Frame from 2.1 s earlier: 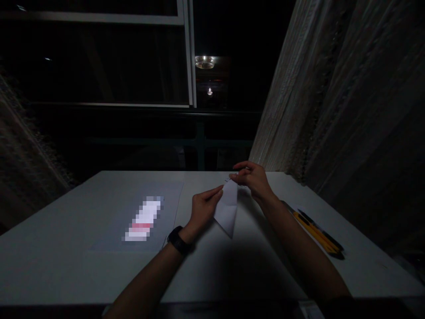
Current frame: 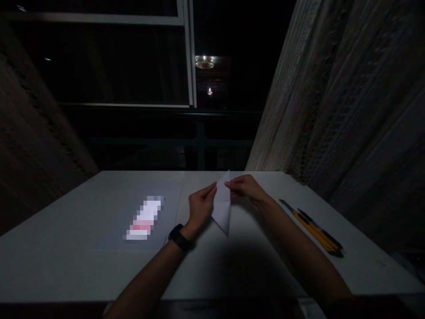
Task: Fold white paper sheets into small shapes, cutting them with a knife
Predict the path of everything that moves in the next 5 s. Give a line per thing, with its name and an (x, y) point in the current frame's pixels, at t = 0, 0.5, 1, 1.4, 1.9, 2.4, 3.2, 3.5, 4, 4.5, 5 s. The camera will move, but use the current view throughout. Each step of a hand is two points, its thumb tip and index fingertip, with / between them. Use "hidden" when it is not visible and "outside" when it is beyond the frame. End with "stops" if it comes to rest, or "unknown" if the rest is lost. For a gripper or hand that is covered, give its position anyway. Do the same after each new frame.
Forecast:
right hand: (223, 184)/(228, 190) (226, 179)/(230, 187) (227, 177)/(233, 183) (228, 181)/(231, 193) (229, 191)/(233, 205) (229, 195)/(232, 208) (231, 194)/(233, 205) (230, 196)/(231, 206) stops

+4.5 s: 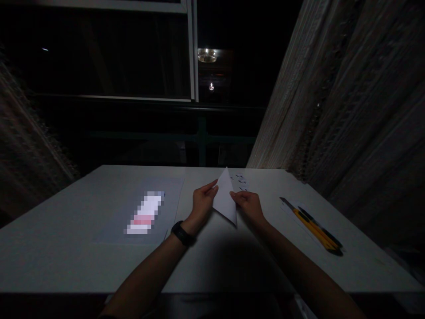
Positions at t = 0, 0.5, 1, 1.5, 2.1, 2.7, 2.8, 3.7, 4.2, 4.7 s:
folded white paper: (224, 198) (224, 199) (216, 209) (215, 209) (208, 205) (210, 203) (207, 201) (215, 205) (209, 202) (219, 207)
left hand: (221, 188)/(219, 180) (219, 185)/(218, 179) (219, 186)/(218, 191) (217, 187)/(216, 191) (209, 183)/(207, 188) (210, 186)/(207, 189) (208, 185)/(204, 187) (220, 191)/(218, 192) (212, 187)/(209, 188) (222, 191)/(220, 194)
right hand: (231, 193)/(232, 202) (230, 194)/(233, 202) (224, 204)/(229, 211) (224, 209)/(230, 214) (225, 215)/(230, 219) (226, 213)/(231, 217) (226, 214)/(230, 219) (222, 202)/(225, 209) (228, 210)/(231, 216) (227, 203)/(229, 205)

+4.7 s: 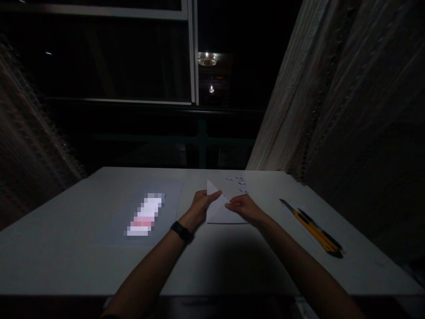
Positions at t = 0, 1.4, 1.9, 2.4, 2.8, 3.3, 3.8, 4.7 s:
folded white paper: (218, 208) (231, 234) (242, 229) (237, 229) (232, 228) (231, 205) (229, 191) (232, 199)
left hand: (222, 193)/(220, 196) (228, 227)/(227, 229) (216, 219)/(218, 222) (233, 219)/(228, 221) (229, 219)/(225, 220) (225, 200)/(224, 205) (220, 188)/(233, 197) (222, 192)/(222, 207)
right hand: (227, 205)/(229, 207) (238, 230)/(240, 231) (254, 223)/(254, 224) (237, 221)/(236, 221) (246, 221)/(245, 222) (250, 202)/(242, 188) (239, 191)/(239, 195) (244, 187)/(241, 186)

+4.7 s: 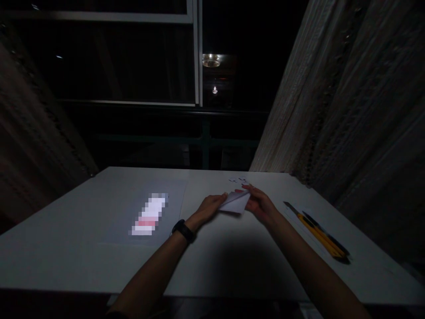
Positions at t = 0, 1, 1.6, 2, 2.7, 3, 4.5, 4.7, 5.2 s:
folded white paper: (236, 201) (233, 204) (228, 199) (226, 198) (231, 200) (232, 207) (231, 198) (226, 199) (227, 199)
left hand: (225, 194)/(226, 209) (225, 193)/(229, 195) (220, 197)/(220, 188) (218, 195)/(220, 190) (226, 202)/(227, 197) (227, 206)/(229, 200) (222, 191)/(224, 192) (218, 187)/(220, 190) (220, 189)/(222, 189)
right hand: (247, 188)/(244, 188) (240, 196)/(241, 192) (237, 205)/(234, 195) (238, 201)/(234, 197) (240, 202)/(237, 199) (240, 209)/(234, 198) (235, 203)/(235, 196) (235, 206)/(233, 194) (236, 207)/(234, 195)

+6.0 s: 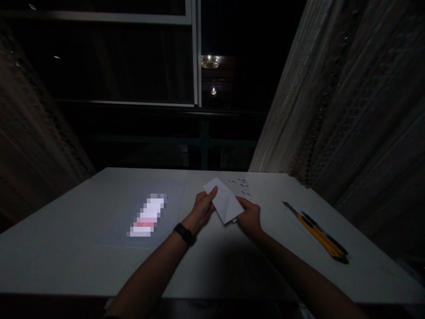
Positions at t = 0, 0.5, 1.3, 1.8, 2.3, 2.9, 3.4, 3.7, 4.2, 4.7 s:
folded white paper: (224, 199) (223, 208) (229, 216) (230, 217) (233, 221) (235, 222) stops
left hand: (218, 189)/(221, 191) (224, 196)/(223, 197) (227, 196)/(224, 189) (228, 197)/(225, 191) (227, 201)/(229, 194) (227, 200)/(229, 193) (227, 202)/(231, 197) (227, 202)/(231, 198) (228, 200)/(229, 193) (231, 199)/(230, 194)

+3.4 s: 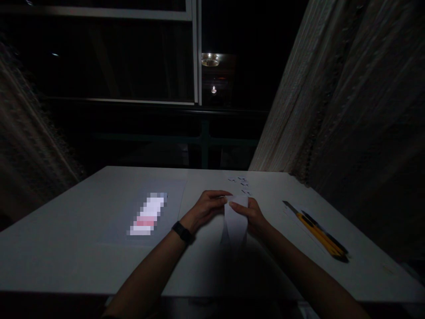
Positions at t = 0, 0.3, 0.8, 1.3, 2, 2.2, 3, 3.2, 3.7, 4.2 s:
folded white paper: (236, 223) (237, 223) (237, 222) (235, 223) (234, 222) (234, 221) (234, 220) (234, 220) (232, 216) (230, 210)
left hand: (228, 201)/(231, 196) (228, 201)/(231, 196) (228, 199)/(230, 192) (232, 198)/(231, 193) (231, 197)/(230, 193) (231, 196)/(228, 189) (230, 196)/(228, 194) (230, 197)/(228, 194) (224, 192)/(222, 190) (222, 190)/(220, 188)
right hand: (232, 205)/(229, 201) (232, 206)/(229, 203) (233, 205)/(230, 200) (231, 204)/(231, 204) (235, 197)/(234, 200) (237, 195)/(237, 202) (240, 193)/(241, 203) (241, 193)/(242, 204) (236, 195)/(237, 205) (234, 196)/(237, 208)

